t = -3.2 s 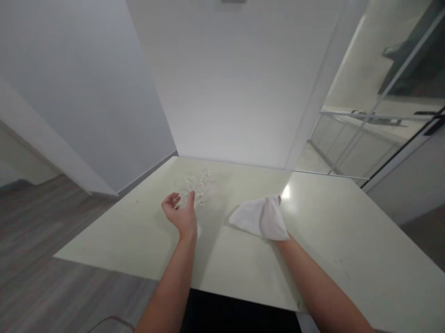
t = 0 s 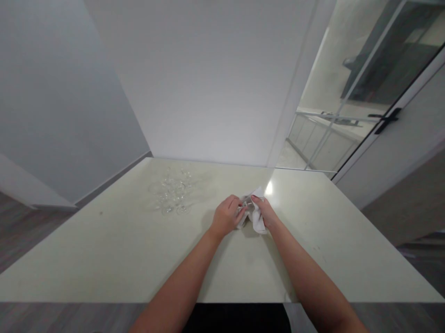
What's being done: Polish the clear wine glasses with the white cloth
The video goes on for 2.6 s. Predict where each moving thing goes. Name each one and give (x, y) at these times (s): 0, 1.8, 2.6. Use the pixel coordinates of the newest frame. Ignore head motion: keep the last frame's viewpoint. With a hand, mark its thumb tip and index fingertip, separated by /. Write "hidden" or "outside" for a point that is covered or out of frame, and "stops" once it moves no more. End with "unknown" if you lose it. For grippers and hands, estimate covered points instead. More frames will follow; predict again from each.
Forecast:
left hand: (246, 208)/(241, 208) (251, 205)/(250, 217) (244, 205)/(231, 210)
right hand: (251, 197)/(249, 196) (257, 193)/(253, 197) (259, 192)/(250, 191)

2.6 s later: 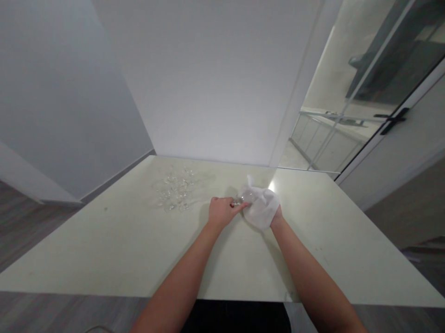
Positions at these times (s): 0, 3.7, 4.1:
white cloth: (261, 205) (253, 222) (251, 219)
clear wine glass: (244, 197) (243, 213) (242, 208)
right hand: (261, 192)/(252, 191) (239, 214)/(240, 213) (242, 210)/(240, 207)

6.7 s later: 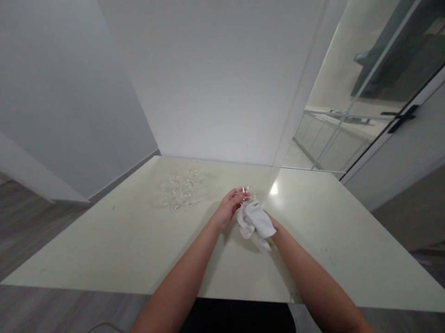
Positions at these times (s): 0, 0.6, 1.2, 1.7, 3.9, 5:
white cloth: hidden (247, 221) (252, 223) (255, 224) hidden (248, 260)
clear wine glass: (247, 198) (240, 199) (245, 194) (249, 198) (238, 194) (247, 188)
left hand: (245, 195)/(246, 191) (247, 196)/(243, 191) (246, 196)/(240, 190) (249, 201)/(249, 190) (245, 197)/(236, 185) (251, 195)/(244, 187)

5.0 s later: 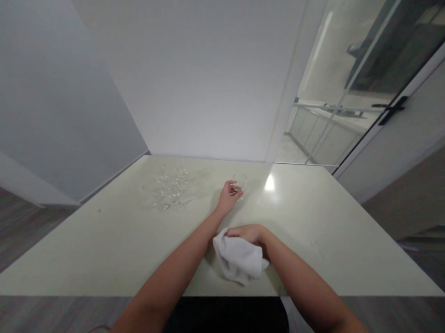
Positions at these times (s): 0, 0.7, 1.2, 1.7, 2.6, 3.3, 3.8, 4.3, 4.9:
white cloth: (238, 257) (235, 259) (235, 258) (236, 256) (235, 255) (241, 252) (242, 245) (244, 239) (244, 239)
clear wine glass: (238, 186) (244, 186) (249, 184) (254, 184) (254, 182) (267, 181) (276, 181) stops
left hand: (242, 193)/(236, 184) (244, 200)/(243, 193) (245, 203)/(246, 196) (246, 203)/(250, 197) (247, 203)/(252, 197) (261, 206)/(262, 194) (267, 205)/(270, 194) (240, 209)/(243, 205) (218, 200)/(217, 194)
right hand: (229, 252)/(227, 248) (226, 253)/(224, 258) (225, 252)/(226, 255) (226, 252)/(227, 254) (225, 252)/(226, 254) (229, 249)/(231, 247) unknown

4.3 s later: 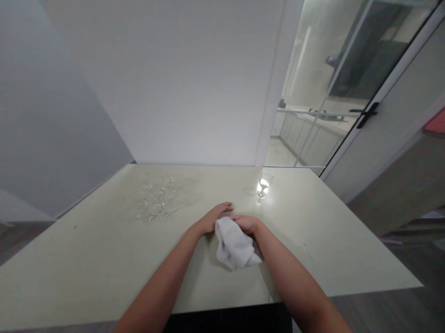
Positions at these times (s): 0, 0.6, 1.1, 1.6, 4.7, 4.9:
white cloth: (234, 245) (234, 245) (237, 246) (236, 247) (243, 206) (241, 206)
clear wine glass: (161, 204) (161, 204) (161, 204) (158, 205) (236, 207) (232, 207)
left hand: (230, 215)/(234, 210) (206, 207)/(206, 201) (166, 202)/(154, 195) (166, 202)/(160, 201) (228, 216)/(226, 217) (232, 220)/(225, 215)
right hand: (221, 229)/(216, 228) (224, 233)/(223, 230) (226, 232)/(228, 227) (225, 232)/(228, 227) (256, 190)/(243, 194) (249, 190)/(245, 192)

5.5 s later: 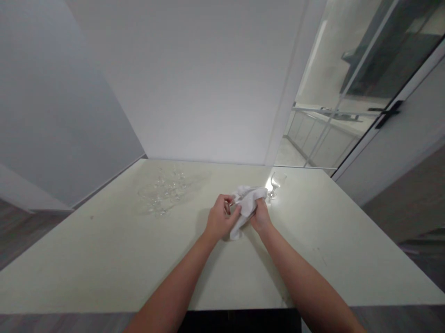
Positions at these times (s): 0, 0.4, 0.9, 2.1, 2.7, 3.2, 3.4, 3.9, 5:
white cloth: (248, 204) (248, 204) (248, 203) (247, 207) (235, 215) (234, 229) (238, 228) (239, 232) (236, 216)
clear wine glass: (236, 203) (236, 213) (239, 205) (252, 193) (230, 200) (230, 207) (234, 207) (234, 208) (222, 198)
left hand: (237, 206)/(232, 204) (239, 206)/(236, 214) (239, 211)/(237, 207) (226, 198)/(225, 202) (229, 201)/(227, 193) (231, 201)/(230, 194) (233, 203)/(232, 191) (232, 202)/(235, 194) (224, 195)/(216, 184)
right hand: (254, 193)/(252, 193) (248, 199)/(253, 194) (253, 195)/(256, 193) (245, 198)/(244, 199) (229, 218)/(225, 211) (227, 224)/(227, 218) (227, 222)/(226, 220) (228, 223)/(228, 222) (234, 207)/(232, 206)

